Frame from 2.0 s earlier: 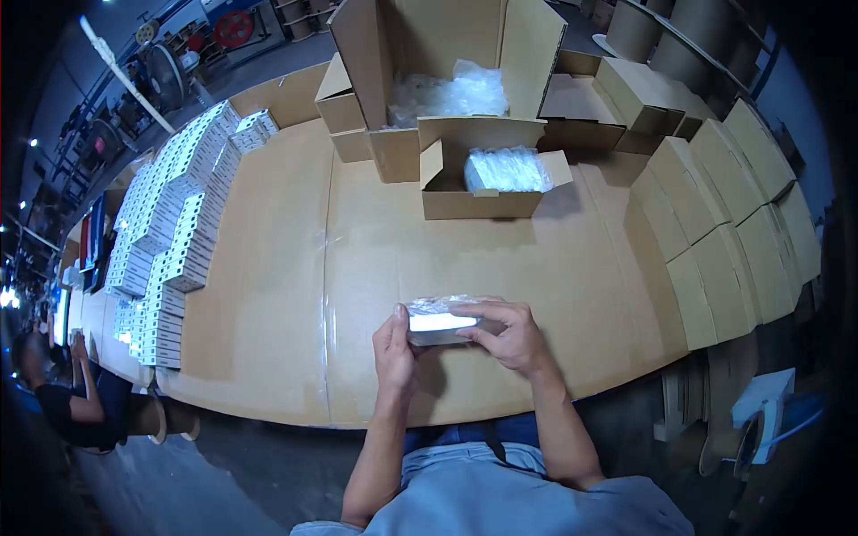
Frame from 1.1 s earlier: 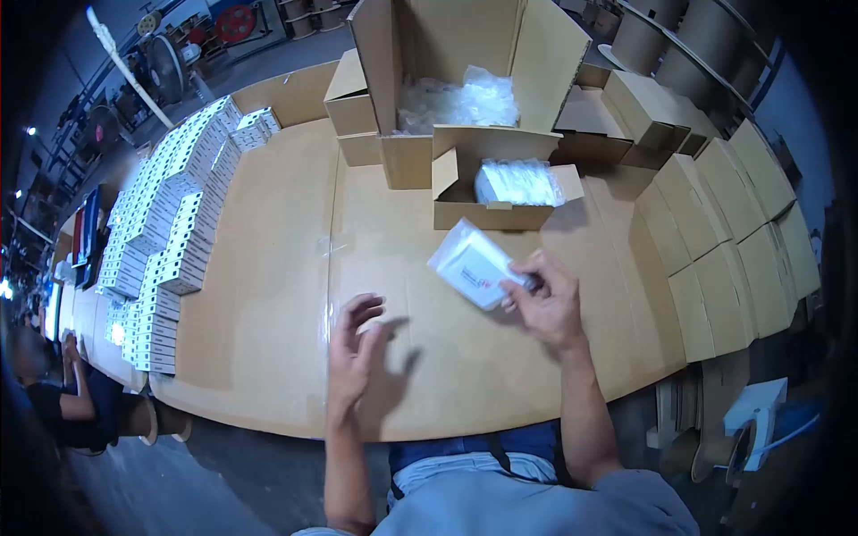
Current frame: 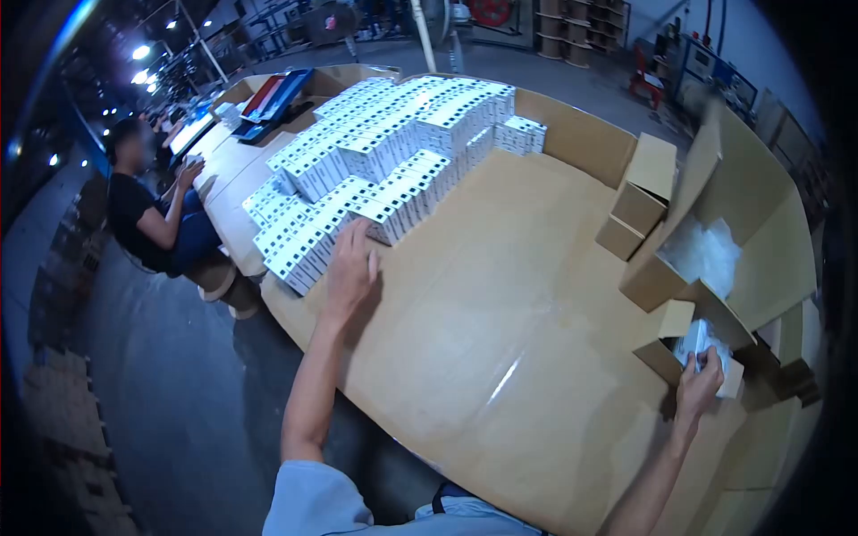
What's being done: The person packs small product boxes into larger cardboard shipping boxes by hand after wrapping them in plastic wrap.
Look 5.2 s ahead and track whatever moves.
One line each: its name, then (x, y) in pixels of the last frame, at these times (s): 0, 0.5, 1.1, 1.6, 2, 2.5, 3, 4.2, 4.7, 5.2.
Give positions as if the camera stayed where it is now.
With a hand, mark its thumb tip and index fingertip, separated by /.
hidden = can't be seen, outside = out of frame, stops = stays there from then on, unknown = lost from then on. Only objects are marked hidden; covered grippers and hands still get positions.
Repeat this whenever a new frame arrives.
small white product box: (375, 228) (377, 240) (643, 359) (742, 392) (773, 356) (748, 239) (755, 236) (782, 276) (682, 431) (662, 451)
clear plastic bag: hidden hidden hidden hidden (735, 255) (742, 226) (727, 233) (754, 254) (670, 398) (620, 453)
left hand: (374, 251)/(368, 223) (365, 253)/(367, 238) (604, 392)/(617, 378) (721, 285)/(730, 282) (737, 253)/(733, 242) (747, 203)/(740, 197) (739, 201)/(728, 209) (749, 193)/(738, 210) (658, 374)/(642, 396) (609, 426)/(603, 424)
right hand: (696, 355)/(702, 359) (688, 371)/(694, 361) (630, 378)/(642, 347) (728, 407)/(730, 399) (757, 374)/(764, 361) (739, 231)/(737, 234) (746, 228)/(744, 231) (771, 278)/(764, 293) (651, 448)/(660, 446) (630, 473)/(634, 465)

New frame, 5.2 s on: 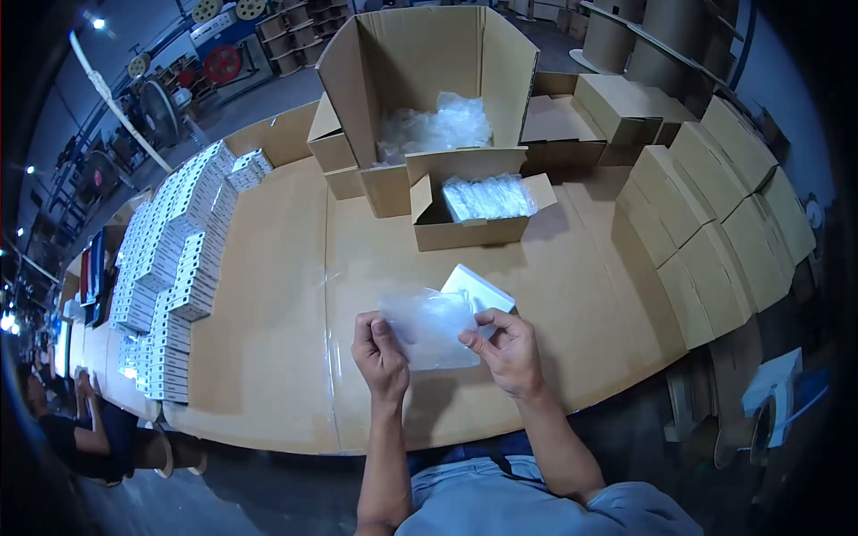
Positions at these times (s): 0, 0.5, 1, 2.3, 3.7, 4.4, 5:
small white product box: (476, 297) (517, 280) (487, 284) (428, 294) (421, 324) (428, 342) (441, 342)
clear plastic bag: (429, 330) (441, 353) (448, 358) (447, 354) (428, 359) (428, 342) (435, 339)
left hand: (385, 319)/(389, 321) (446, 361)/(414, 328) (456, 365)/(427, 338) (466, 367)/(442, 340) (387, 333)/(408, 322) (374, 330)/(393, 306) (422, 337)/(428, 329)
right hand: (459, 337)/(465, 328) (524, 294)/(552, 252) (497, 303)/(526, 267) (498, 281)/(446, 281) (464, 340)/(452, 281) (469, 334)/(465, 282) (462, 338)/(457, 317)

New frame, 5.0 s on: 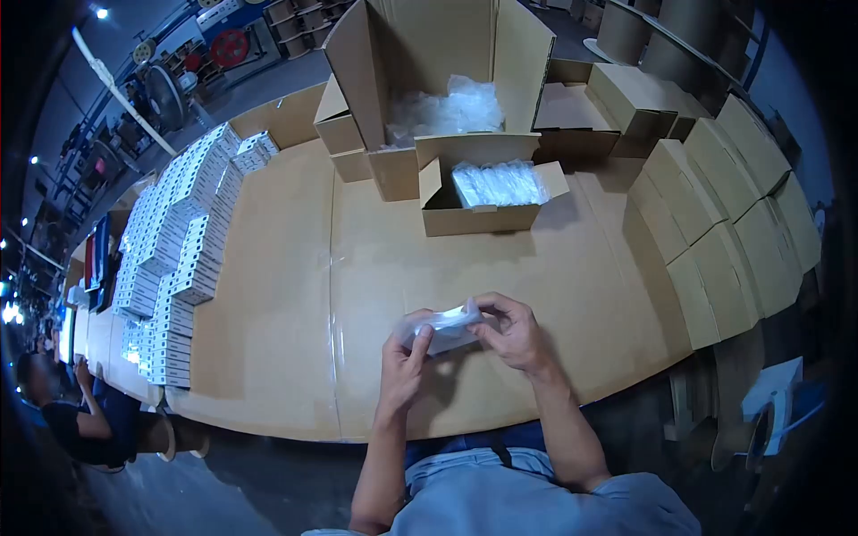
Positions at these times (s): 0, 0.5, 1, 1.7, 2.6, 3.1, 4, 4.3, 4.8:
small white product box: (446, 331) (446, 332) (445, 339) (491, 294) (453, 183) (460, 189) (451, 192) stops
clear plastic bag: (441, 328) (445, 326) (445, 336) (485, 289) (451, 178) (459, 187) (451, 189) stops
small white product box: hidden hidden hidden hidden hidden (157, 378) (205, 383) (321, 317) (515, 238)
left hand: (427, 326)/(434, 317) (416, 317)/(432, 320) (405, 318)/(429, 316) (444, 219)/(437, 192) (300, 326)/(279, 298) (188, 368)/(168, 363) (232, 387)/(206, 394) (358, 341)/(324, 342) (447, 111)/(438, 100)
right hand: (468, 327)/(464, 306) (487, 313)/(477, 308) (466, 347)/(456, 322) (514, 303)/(521, 292) (464, 200)/(468, 189) (474, 195)/(479, 194) (435, 238)/(448, 201) (358, 344)/(346, 316) (516, 265)/(507, 260)

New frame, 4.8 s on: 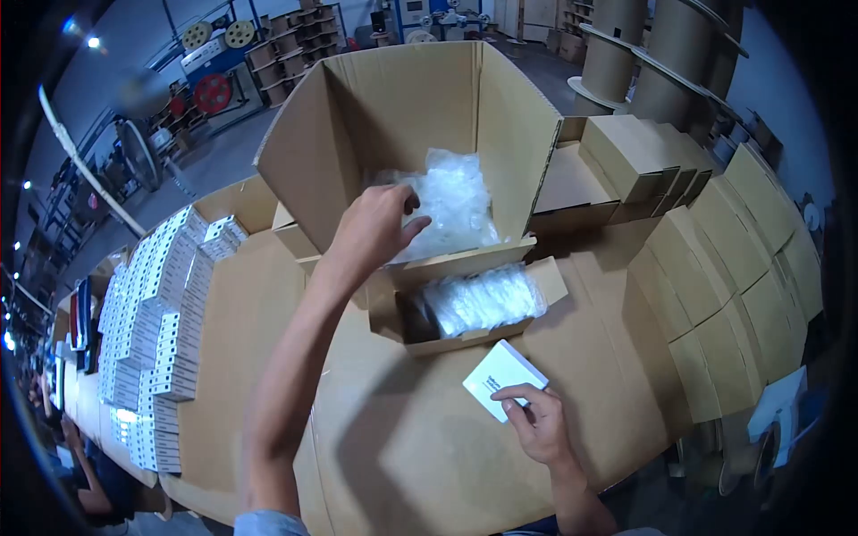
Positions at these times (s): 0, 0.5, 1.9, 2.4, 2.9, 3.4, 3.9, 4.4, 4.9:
small white product box: (505, 381) (537, 256) (463, 331) (458, 475) (468, 472) (470, 479) (488, 450) (473, 456) (468, 450)
clear plastic bag: hidden (419, 180) (410, 353) (411, 471) (432, 493) (444, 489) (443, 472) (436, 476) (450, 488)
left hand: (424, 223)/(411, 206) (409, 176)/(405, 168) (385, 355)/(403, 345) (362, 467)/(386, 472) (438, 503)/(417, 496) (427, 462)/(410, 451) (430, 490)/(390, 458) (453, 490)/(428, 462) (456, 496)/(437, 474)
right hand: (507, 404)/(497, 401) (528, 301)/(522, 279) (453, 358)/(453, 354) (449, 492)/(456, 485) (456, 493)/(466, 483) (468, 496)/(475, 487) (470, 472)/(478, 462) (473, 477)/(470, 466) (497, 456)/(522, 435)

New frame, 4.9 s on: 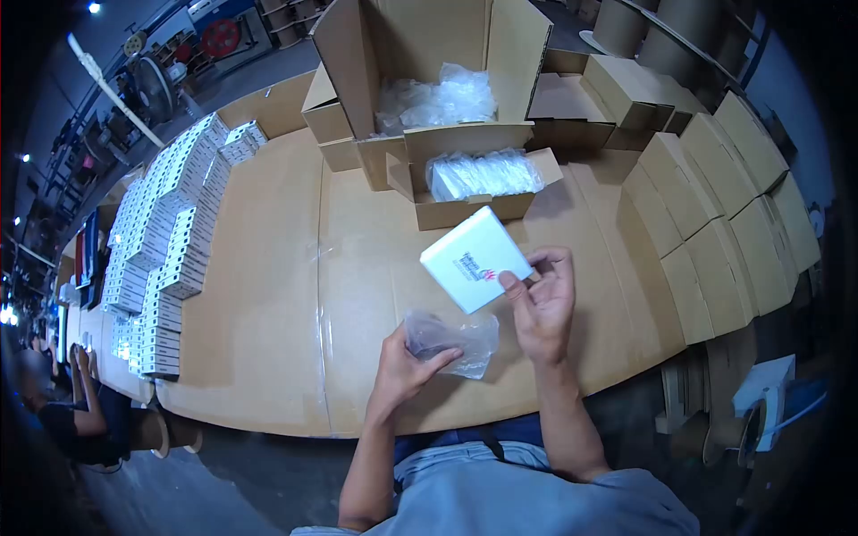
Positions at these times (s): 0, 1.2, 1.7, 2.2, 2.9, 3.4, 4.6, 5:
small white product box: (476, 260) (440, 310) (441, 315) (438, 322) (443, 329) (434, 323) (441, 251) (434, 162)
clear plastic bag: (453, 343) (444, 341) (441, 333) (436, 317) (439, 324) (434, 319) (436, 245) (433, 158)
left hand: (460, 352)/(441, 328) (411, 321)/(427, 311) (393, 318)/(415, 303) (384, 311)/(409, 293) (413, 315)/(424, 313) (388, 308)/(413, 310) (350, 323)/(332, 292) (219, 351)/(204, 338)
right hand: (503, 275)/(525, 258) (481, 314)/(479, 293) (479, 309)/(477, 302) (478, 308)/(477, 289) (467, 323)/(462, 317) (458, 338)/(443, 319) (470, 269)/(474, 255) (451, 182)/(459, 178)

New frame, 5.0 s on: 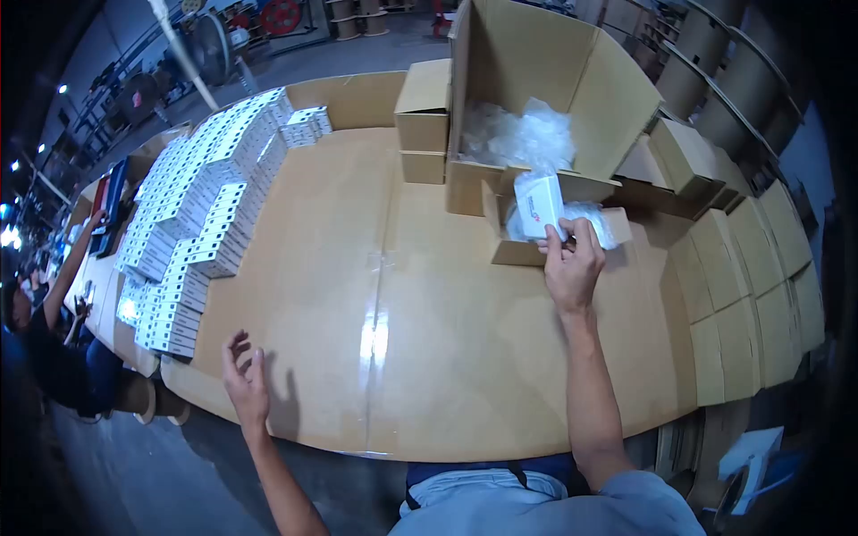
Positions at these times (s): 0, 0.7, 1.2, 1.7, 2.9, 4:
small white product box: (540, 206) (534, 212) (518, 216) stops
clear plastic bag: (539, 201) (531, 210) (517, 214) stops
small white product box: hidden (168, 360) (183, 374) (463, 301) (578, 96) (554, 321)
clear plastic bag: hidden hidden hidden hidden (548, 112) (510, 339)
left hand: (257, 351)/(240, 332) (190, 358)/(159, 347) (190, 380)/(166, 388) (431, 301)/(422, 296) (555, 126)/(545, 114) (489, 312)/(495, 312)
right hand: (550, 229)/(559, 227) (542, 225)/(549, 225) (525, 257)/(543, 227) (469, 329)/(462, 305) (563, 114)/(569, 110) (541, 351)/(540, 341)

